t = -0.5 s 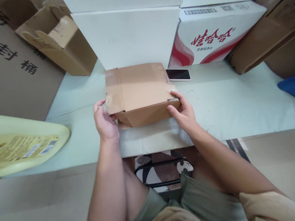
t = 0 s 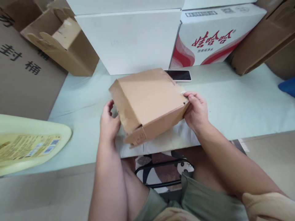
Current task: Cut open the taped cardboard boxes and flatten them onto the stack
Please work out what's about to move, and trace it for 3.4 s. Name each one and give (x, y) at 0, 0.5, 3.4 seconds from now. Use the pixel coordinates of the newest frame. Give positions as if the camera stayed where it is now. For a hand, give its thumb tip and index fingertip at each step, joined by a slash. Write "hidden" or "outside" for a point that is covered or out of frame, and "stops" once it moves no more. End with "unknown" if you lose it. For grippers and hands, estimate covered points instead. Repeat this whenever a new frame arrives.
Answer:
small brown taped cardboard box: (149, 106) (141, 112) hidden
left hand: (121, 108)/(115, 102) (97, 104)/(104, 107) (60, 123)/(68, 125)
right hand: (187, 94)/(182, 97) (185, 94)/(181, 88) (19, 112)/(8, 102)

